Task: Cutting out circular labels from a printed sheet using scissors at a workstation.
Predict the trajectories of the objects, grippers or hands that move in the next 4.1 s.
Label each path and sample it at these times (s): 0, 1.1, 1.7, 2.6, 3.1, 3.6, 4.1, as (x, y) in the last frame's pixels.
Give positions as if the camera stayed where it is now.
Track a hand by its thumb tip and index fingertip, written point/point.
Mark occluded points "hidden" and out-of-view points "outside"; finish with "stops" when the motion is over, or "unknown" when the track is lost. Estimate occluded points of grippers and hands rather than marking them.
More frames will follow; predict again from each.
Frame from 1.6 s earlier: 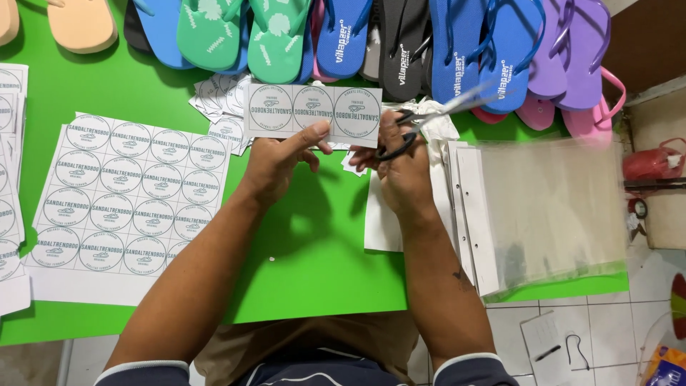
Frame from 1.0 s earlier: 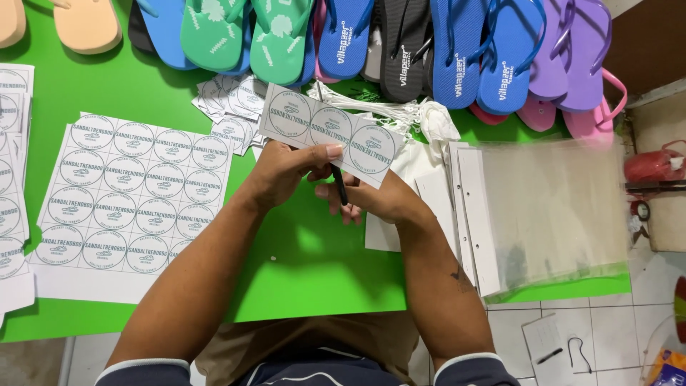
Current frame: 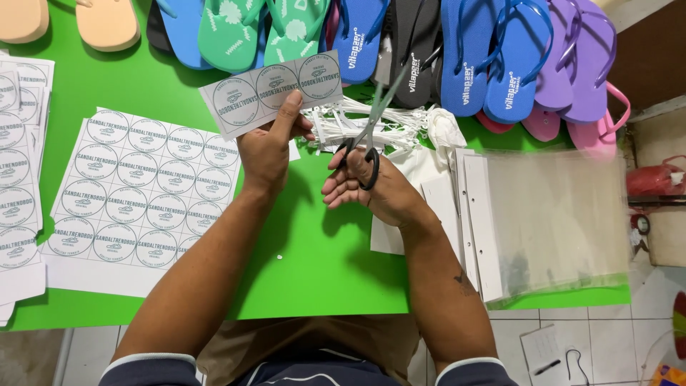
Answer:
black-handled scissors: (369, 131) (338, 160) (340, 155) (340, 155) (339, 152) stops
paper strip of round labels: (275, 92) (295, 94) (310, 102) (310, 103) (308, 101) stops
left hand: (298, 97)/(296, 97) (315, 105)/(309, 94) (329, 109)/(326, 101) (331, 111)/(326, 102) (328, 109)/(325, 101) stops
right hand: (352, 149)/(328, 166) (332, 180)/(333, 210) (332, 176)/(333, 205) stops

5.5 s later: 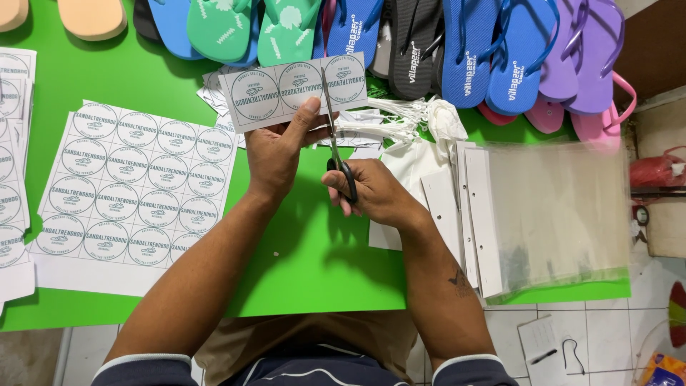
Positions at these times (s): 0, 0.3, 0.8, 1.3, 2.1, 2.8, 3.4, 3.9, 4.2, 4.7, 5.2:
black-handled scissors: (333, 143) (333, 143) (328, 145) (326, 147) (330, 147) (331, 145) (331, 145) (331, 145) (334, 152) (438, 109) (455, 106)
paper strip of round labels: (297, 90) (296, 90) (287, 97) (282, 98) (291, 102) (296, 103) (296, 102) (296, 102) (274, 107) (317, 121) (386, 107)
single square paper label: hidden hidden hidden hidden hidden hidden hidden hidden (338, 94) (332, 108) (327, 123)
left hand: (320, 97)/(318, 89) (321, 98)/(317, 90) (312, 96)/(308, 88) (306, 93)/(289, 79) (312, 95)/(295, 82) (313, 98)/(297, 83) (311, 99)/(295, 82) (313, 99)/(294, 81) (310, 102)/(288, 88) (361, 133)/(335, 155) (341, 127)/(320, 108)
right hand: (322, 172)/(332, 200) (322, 172)/(332, 200) (314, 174)/(329, 201) (313, 177)/(328, 203) (318, 174)/(330, 201) (318, 173)/(331, 200) (317, 173)/(331, 200) (317, 172)/(333, 201) (332, 159)/(338, 203) (428, 111)/(382, 129) (405, 111)/(431, 116)

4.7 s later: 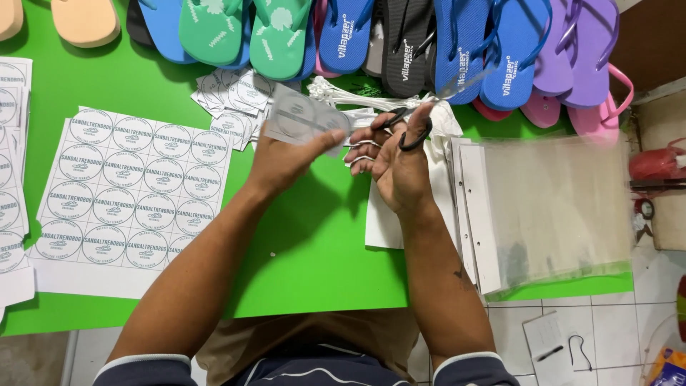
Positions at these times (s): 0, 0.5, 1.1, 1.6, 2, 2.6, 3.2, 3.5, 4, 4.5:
black-handled scissors: (429, 106) (447, 103) (453, 100) (349, 126) (390, 116) (409, 116) (321, 147) (356, 116) (409, 109) (395, 111)
paper strip of round labels: (305, 121) (376, 105) (376, 105) (325, 179) (315, 204) stops
single square paper label: (324, 108) (319, 123) (311, 98) (278, 76) (313, 94) (342, 131) (325, 148) (316, 109) (331, 120) (313, 103)
left hand: (352, 132)/(328, 155) (333, 127)/(312, 108) (305, 102)/(299, 102) (261, 81)/(259, 88) (295, 96)/(292, 100) (330, 121)/(329, 126) (323, 133)/(327, 147) (308, 104)/(307, 113) (334, 119)/(326, 128) (318, 108)/(314, 115)
right hand: (419, 108)/(374, 128) (397, 109)/(424, 113) (401, 112)/(426, 115) (336, 162)/(356, 145) (350, 125)/(364, 121) (359, 128)/(356, 142) (318, 181)/(324, 198) (339, 149)/(337, 147) (351, 132)/(376, 116) (368, 122)/(354, 135)

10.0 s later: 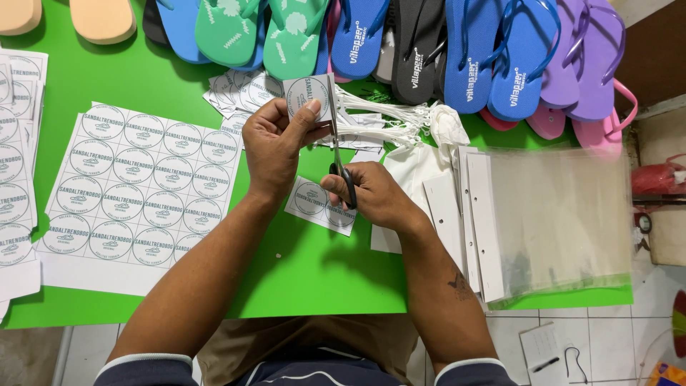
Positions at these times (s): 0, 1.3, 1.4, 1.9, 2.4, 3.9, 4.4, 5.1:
black-handled scissors: (337, 152) (328, 155) (328, 155) (328, 155) (330, 156) (419, 121) (421, 116) (402, 124)
single square paper label: (309, 99) (295, 110) (294, 111) (294, 111) (298, 113) (337, 130) (358, 121) (339, 120)
left hand: (316, 104)/(310, 117) (301, 94)/(298, 106) (300, 95)/(297, 106) (301, 94)/(297, 106) (303, 98)/(299, 108) (346, 143)/(333, 102) (287, 93)/(307, 92) (351, 129)/(340, 140)
right hand: (318, 173)/(329, 203) (314, 185)/(329, 206) (314, 186)/(329, 206) (313, 188)/(330, 207) (313, 185)/(331, 207) (361, 137)/(388, 125) (376, 127)/(402, 125) (361, 135)/(385, 131)

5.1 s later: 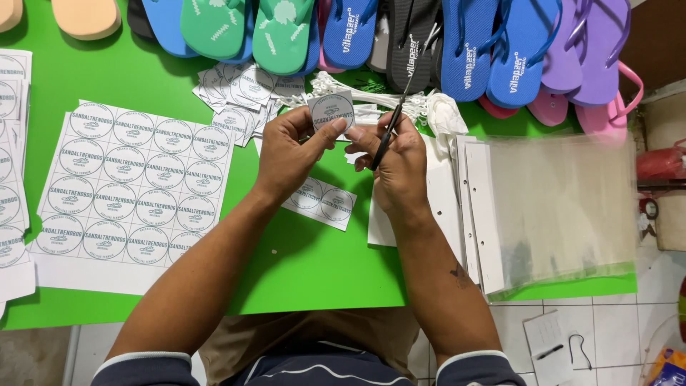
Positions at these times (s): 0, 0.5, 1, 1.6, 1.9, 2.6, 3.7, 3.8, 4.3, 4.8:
black-handled scissors: (397, 114) (354, 132) (336, 150) (335, 151) (334, 151) (334, 150) (333, 145) stops
single square paper label: (331, 112) (304, 99) (303, 96) (302, 96) (300, 96) (300, 95) (296, 93) stops
left hand: (343, 120)/(333, 132) (320, 104)/(315, 107) (316, 101)/(310, 107) (318, 102)/(311, 109) (317, 101)/(310, 107) (316, 99)/(308, 107) (312, 99)/(305, 105) stops
right hand: (354, 127)/(380, 122) (336, 150)/(330, 170) (320, 169)/(330, 198) (320, 169)/(330, 199) (320, 169)/(330, 199) stops

